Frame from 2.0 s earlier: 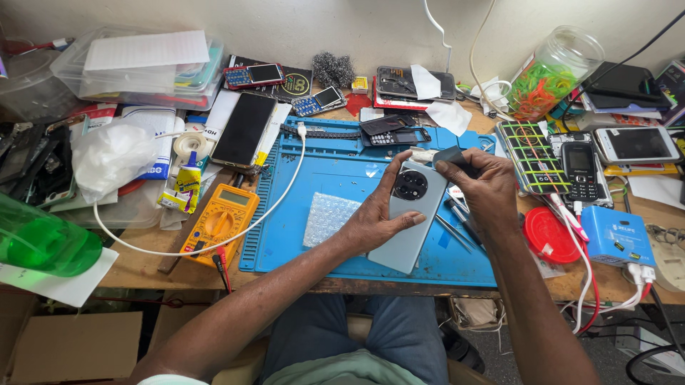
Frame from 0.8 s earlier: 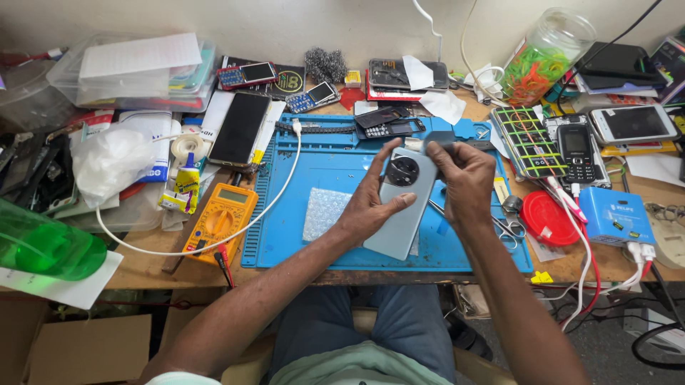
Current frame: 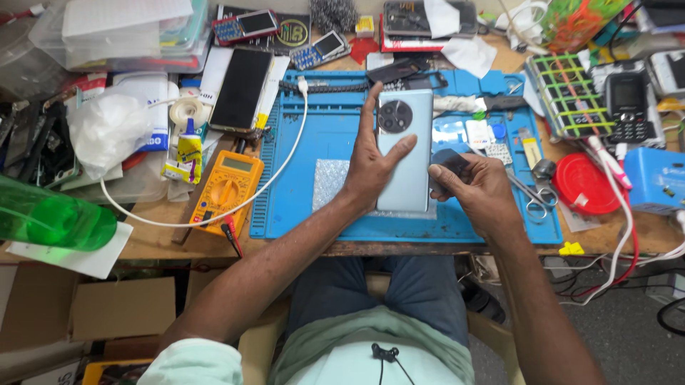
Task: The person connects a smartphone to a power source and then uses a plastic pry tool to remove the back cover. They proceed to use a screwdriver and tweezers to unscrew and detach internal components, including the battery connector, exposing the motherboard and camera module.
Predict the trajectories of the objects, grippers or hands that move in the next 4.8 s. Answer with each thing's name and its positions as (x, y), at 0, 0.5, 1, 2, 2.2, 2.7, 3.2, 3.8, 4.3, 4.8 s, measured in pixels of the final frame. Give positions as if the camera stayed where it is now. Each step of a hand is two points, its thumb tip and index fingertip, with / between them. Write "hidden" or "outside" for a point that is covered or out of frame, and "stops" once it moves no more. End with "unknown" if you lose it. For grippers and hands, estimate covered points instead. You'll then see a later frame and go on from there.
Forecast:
smartphone body: (405, 151) (393, 132) (381, 130) (371, 126) (368, 123) (395, 119) (405, 147) (412, 150) (423, 151) (424, 146)
light blue phone back cover with dark inside: (405, 151) (393, 132) (381, 130) (371, 126) (368, 123) (395, 119) (402, 150) (409, 152) (420, 154) (421, 148)
flat dark pry tool: (449, 166) (451, 176) (442, 171) (418, 186) (413, 186) (476, 114) (442, 110) (464, 132) (469, 142) (456, 158)
left hand: (415, 139)/(380, 85) (388, 113)/(387, 94) (348, 102)/(383, 88) (319, 118)/(364, 86) (315, 119)/(367, 84) (343, 117)/(351, 98) (401, 151)/(387, 98) (415, 156)/(412, 115) (430, 169)/(435, 123) (428, 168)/(428, 123)
right hand: (431, 171)/(431, 177) (436, 181)/(435, 185) (426, 179)/(425, 186) (400, 186)/(397, 195) (396, 186)/(394, 196) (466, 122)/(455, 140) (446, 130)/(454, 121) (456, 143)/(468, 128) (453, 149)/(456, 140) (439, 163)/(444, 157)

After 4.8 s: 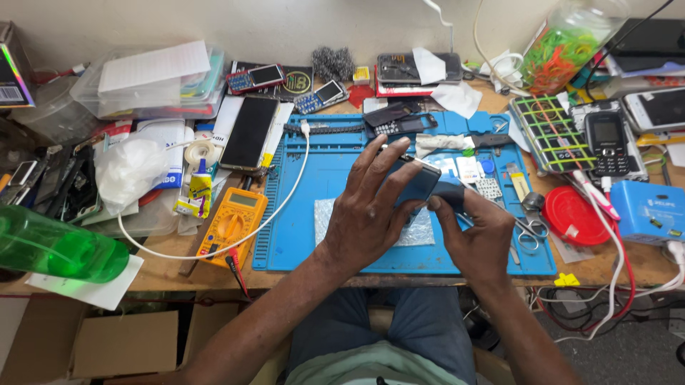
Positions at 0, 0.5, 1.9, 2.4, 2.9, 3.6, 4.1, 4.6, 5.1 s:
smartphone body: (415, 185) (419, 181) (420, 185) (423, 182) (416, 184) (410, 181) (414, 181) (433, 183) (451, 209)
light blue phone back cover with dark inside: (413, 187) (415, 180) (415, 195) (413, 200) (408, 207) (379, 207) (371, 209) (343, 220) (330, 227)
flat dark pry tool: (447, 195) (440, 206) (431, 229) (438, 236) hidden hidden hidden hidden hidden
left hand: (421, 204)/(418, 165) (414, 192)/(419, 159) (431, 190)/(422, 158) (422, 196)/(422, 157) (415, 205)/(415, 175) (396, 215)/(394, 172) (375, 226)/(374, 185) (337, 248)/(326, 202) (310, 265)/(307, 199)
right hand: (431, 200)/(436, 194) (429, 207)/(433, 202) (417, 226)/(422, 220) (425, 236)/(431, 219) (425, 221)/(419, 121) (422, 216)/(404, 134) (430, 215)/(411, 130) (454, 215)/(448, 126) (473, 242)/(482, 154)

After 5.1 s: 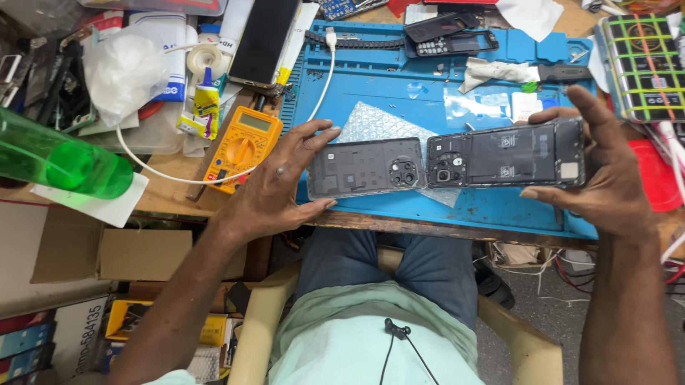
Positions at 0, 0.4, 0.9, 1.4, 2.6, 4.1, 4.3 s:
smartphone body: (505, 156) (506, 168) (493, 184) (481, 186) (529, 165) (406, 169) (407, 169)
light blue phone back cover with dark inside: (365, 168) (363, 171) (362, 83) (548, 37) (518, 41) stops
left hand: (330, 205)/(334, 130) (329, 213)/(319, 131) (329, 142)/(306, 53) (503, 66)/outside (389, 150)/(405, 110) (361, 187)/(362, 127) (363, 192)/(359, 130)
right hand: (522, 198)/(568, 88) (516, 205)/(585, 117) (504, 224)/(580, 147) (489, 223)/(558, 152) (528, 196)/(620, 136) (540, 176)/(555, 152) (556, 164)/(559, 145)

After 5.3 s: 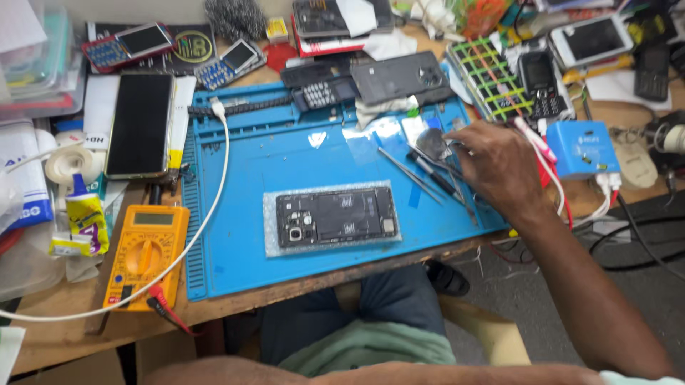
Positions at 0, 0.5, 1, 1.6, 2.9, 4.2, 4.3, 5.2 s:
black precision screwdriver: (436, 174) (457, 146) (349, 140) (297, 159) (292, 159) (269, 162) (270, 168) (278, 156)
left hand: outside (288, 244)/(258, 171) (294, 241)/(260, 167) (292, 241)/(255, 167) (270, 154)/(268, 108) (310, 176)/(293, 123) (308, 177)/(297, 122) (267, 151)/(270, 134)
right hand: (449, 149)/(446, 129) (447, 155)/(445, 129) (363, 153)/(408, 83) (320, 170)/(324, 121) (312, 164)/(301, 120) (294, 169)/(273, 127) (299, 166)/(277, 125) (307, 159)/(293, 102)

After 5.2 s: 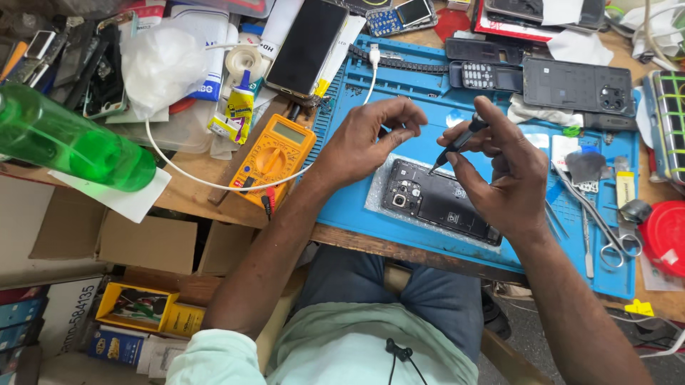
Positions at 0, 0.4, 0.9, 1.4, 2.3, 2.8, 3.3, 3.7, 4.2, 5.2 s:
black precision screwdriver: (458, 141) (459, 142) (497, 123) (473, 143) (433, 145) (431, 139) (412, 132) (420, 125) (421, 127) (428, 125)
left hand: (414, 133)/(423, 118) (421, 172)/(427, 156) (423, 150)/(426, 148) (400, 198)/(416, 133) (395, 224)/(404, 139) (395, 222)/(402, 139) (399, 201)/(406, 126) (423, 152)/(425, 96) (415, 152)/(413, 95) (393, 145)/(400, 136)
right hand: (451, 156)/(478, 95) (454, 155)/(480, 102) (485, 132)/(546, 90) (463, 153)/(505, 103) (430, 158)/(453, 111) (415, 151)/(439, 109) (407, 146)/(402, 93) (418, 140)/(428, 81) (408, 148)/(421, 87) (423, 142)/(440, 79)

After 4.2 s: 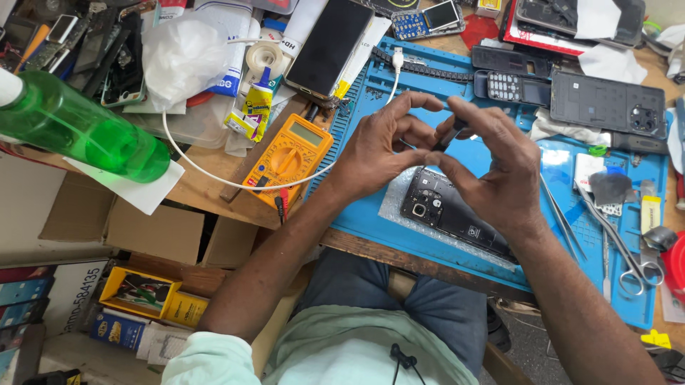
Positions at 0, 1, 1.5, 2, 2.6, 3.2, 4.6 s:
black precision screwdriver: (447, 137) (455, 135) (455, 135) (515, 105) (446, 144) (441, 144) (431, 141)
left hand: (437, 161)/(439, 102) (413, 152)/(421, 143) (420, 179)/(423, 159) (438, 153)/(434, 150) (400, 221)/(418, 140) (403, 223)/(416, 142) (430, 163)/(442, 106)
right hand: (431, 156)/(452, 96) (446, 151)/(472, 89) (451, 146)/(473, 90) (499, 117)/(560, 62) (439, 157)/(462, 104) (433, 157)/(449, 110) (420, 165)/(438, 109)

